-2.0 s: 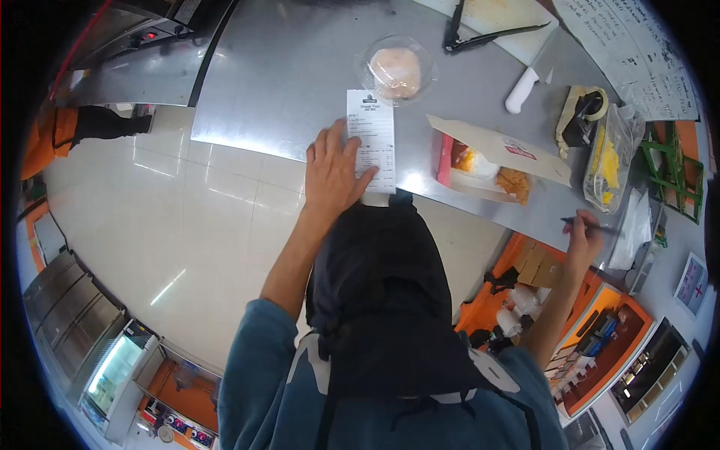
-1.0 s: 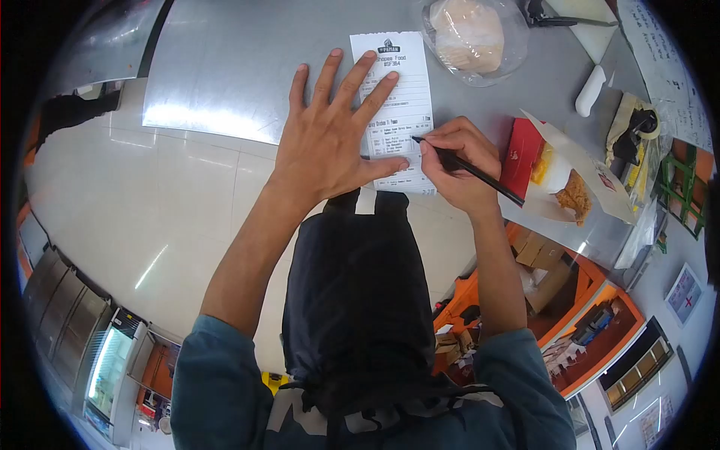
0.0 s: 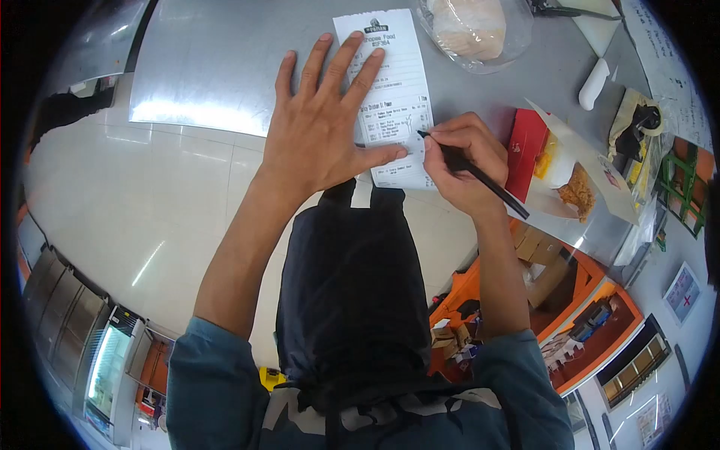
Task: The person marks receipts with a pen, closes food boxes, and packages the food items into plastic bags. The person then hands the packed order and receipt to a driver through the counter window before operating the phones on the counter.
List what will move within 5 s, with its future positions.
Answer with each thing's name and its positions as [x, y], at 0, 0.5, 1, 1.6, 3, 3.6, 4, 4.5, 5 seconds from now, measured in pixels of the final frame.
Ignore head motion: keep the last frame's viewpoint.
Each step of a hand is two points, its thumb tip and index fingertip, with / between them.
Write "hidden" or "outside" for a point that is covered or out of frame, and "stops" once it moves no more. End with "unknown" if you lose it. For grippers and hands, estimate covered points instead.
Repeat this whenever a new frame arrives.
white paper receipt: [386, 99] [385, 96] [386, 97] [387, 99] hidden [373, 55] [381, 35] hidden hidden
black pen: [476, 173] [476, 163] [470, 162] [475, 164] [476, 154] [432, 169] [441, 179] hidden hidden
right hand: [427, 143]/[440, 137] [423, 139]/[435, 132] [423, 136]/[433, 130] [424, 138]/[437, 135] [424, 125]/[436, 124] [409, 147]/[421, 122] [418, 164]/[416, 138] unknown

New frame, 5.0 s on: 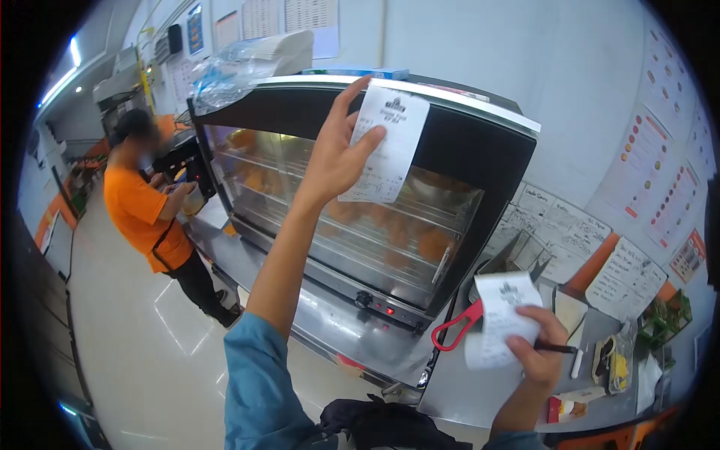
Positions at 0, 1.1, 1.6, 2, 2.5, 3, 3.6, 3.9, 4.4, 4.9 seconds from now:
white paper receipt: [385, 144] [384, 173] hidden hidden hidden hidden hidden hidden hidden hidden
white paper receipt: [504, 319] [530, 373] [508, 410] [517, 410] [511, 404] stops
black pen: [551, 346] [553, 382] [522, 399] [531, 403] [541, 415] [538, 412] [534, 413] stops
left hand: [386, 130]/[373, 86] [404, 112]/[399, 87] [450, 130]/[421, 87] [532, 403]/[534, 389] [513, 412]/[513, 400] [513, 421]/[512, 404] [513, 421]/[508, 406] unknown
right hand: [508, 342]/[519, 309] [532, 377]/[554, 356] [512, 408]/[525, 392] [523, 412]/[534, 397] [534, 411]/[529, 411] [523, 413]/[526, 409] [519, 411]/[523, 409] stops

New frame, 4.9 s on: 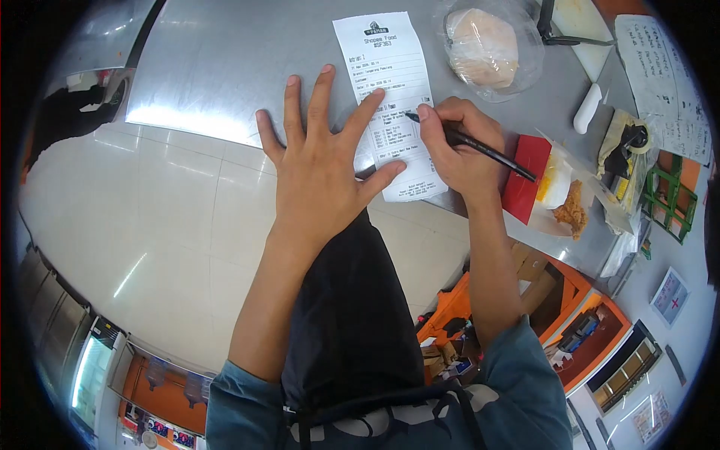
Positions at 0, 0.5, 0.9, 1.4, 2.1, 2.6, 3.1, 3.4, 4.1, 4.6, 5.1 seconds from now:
white paper receipt: [390, 106] [393, 106] [395, 105] [396, 106] hidden hidden hidden [394, 105] [394, 106] [391, 105] [376, 105]
black pen: [472, 144] [483, 139] [482, 140] [478, 155] [482, 157] [482, 161] [479, 166] [483, 168] [482, 187] [471, 157] [457, 157]
right hand: [419, 114]/[431, 120] [432, 108]/[440, 115] [430, 111]/[439, 118] [433, 123]/[440, 131] [431, 125]/[442, 132] [431, 128]/[443, 135] [431, 139]/[440, 141] [434, 138]/[444, 142] [432, 157]/[444, 164] [404, 139]/[420, 142] [469, 162]/[481, 122]

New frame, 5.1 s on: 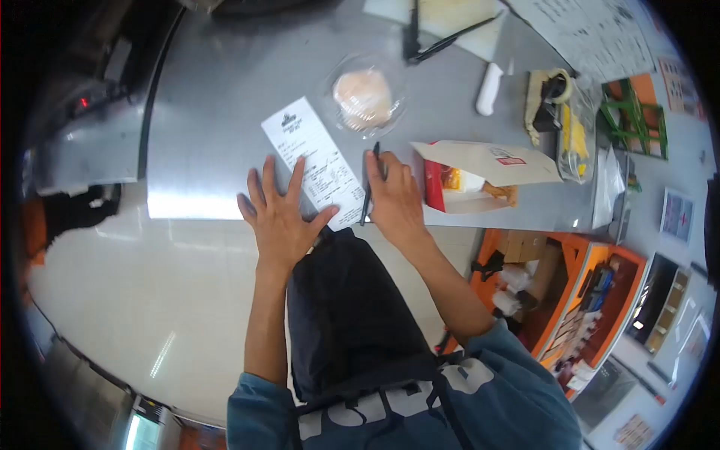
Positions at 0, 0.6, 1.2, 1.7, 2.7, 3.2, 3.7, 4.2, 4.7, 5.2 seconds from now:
black pen: [370, 184] [321, 165] stops
red and cream cardboard food box: [478, 177] [477, 172] [441, 171] [450, 156] [452, 154] [440, 145] [452, 141] [445, 135] [452, 136] [446, 130]
black tongs: [433, 32] [433, 32] [433, 32] [433, 32] [433, 32] [436, 16] [582, 32] [562, 173] [566, 157] [504, 188]
fried chicken piece: [499, 192] [499, 192] [499, 192] [499, 192] [499, 192] [499, 192] [499, 192] [486, 134] [489, 129] [466, 131]
left hand: [334, 209]/[299, 162] [333, 187]/[302, 131] [473, 163]/[449, 140] [470, 125]/[438, 117] [474, 132]/[441, 116] [474, 167]/[452, 113] [460, 113]/[439, 105] [458, 89]/[429, 96] stops
right hand: [377, 185]/[373, 155] [505, 187]/[510, 180] [519, 175]/[510, 167] [536, 147]/[519, 156] [526, 123]/[529, 109] [420, 28]/[454, 2] [617, 58]/[608, 67] [613, 226]/[612, 218] [606, 181]/[605, 183] [518, 246]/[536, 218]

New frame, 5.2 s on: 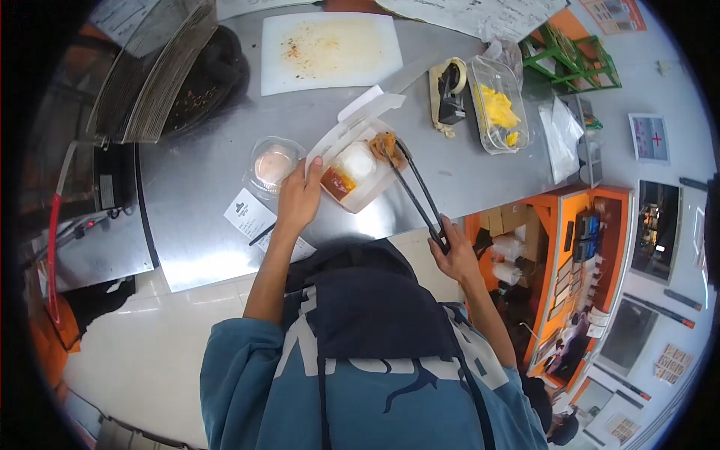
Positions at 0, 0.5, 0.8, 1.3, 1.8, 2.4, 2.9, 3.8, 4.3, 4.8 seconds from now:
black tongs: [419, 193] [423, 196] [435, 188] [441, 201] [429, 194] [445, 179] [445, 188] [444, 171] [427, 169] [427, 187]
fried chicken piece: [387, 148] [386, 150] [385, 153] [389, 160] [378, 142] [373, 142] [371, 149] [377, 145] [379, 154] [381, 158]
left hand: [316, 159]/[312, 160] [320, 160]/[316, 163] [320, 159]/[315, 162] [323, 158]/[319, 160] [322, 160]/[317, 161] [322, 160]/[317, 160] [321, 161]/[316, 161] [323, 159]/[318, 159] [328, 165]/[325, 158] [343, 179]/[335, 158]
right hand: [433, 242]/[444, 214] [442, 241]/[451, 212] [458, 237]/[462, 210] [483, 250]/[488, 214] [459, 242]/[467, 208] [488, 217]/[478, 198] [491, 218]/[477, 214] [490, 207]/[481, 174] [480, 202]/[470, 166] [470, 233]/[468, 197]

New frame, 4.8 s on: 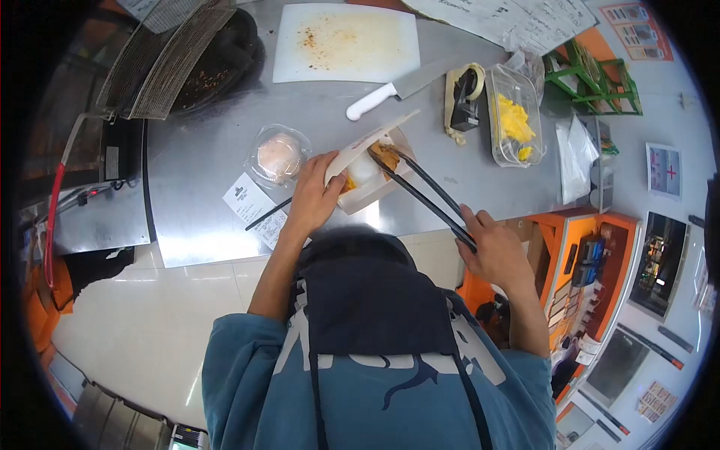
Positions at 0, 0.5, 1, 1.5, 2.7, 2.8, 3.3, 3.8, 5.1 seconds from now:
red and cream cardboard food box: [370, 169] [375, 169] [369, 175] [380, 178] [384, 184] [384, 184] [386, 188] [383, 190] [377, 183]
black tongs: [428, 193] [464, 88] [372, 77] stops
fried chicken piece: [385, 157] hidden hidden hidden [393, 200] hidden hidden hidden hidden
left hand: [342, 175]/[336, 153] [357, 211]/[352, 179] [360, 196]/[330, 178] [347, 186]/[331, 186] [350, 184]/[343, 176] [350, 188]/[344, 179] [344, 192]/[335, 179] [343, 197]/[335, 179] [375, 209]/[361, 184]
right hand: [465, 247]/[467, 209] [500, 156]/[506, 120] [391, 154]/[403, 135] [414, 159]/[407, 156] [421, 162]/[415, 155] [420, 163]/[415, 155] [421, 166]/[415, 158] [423, 178]/[412, 166] [400, 206]/[378, 175]

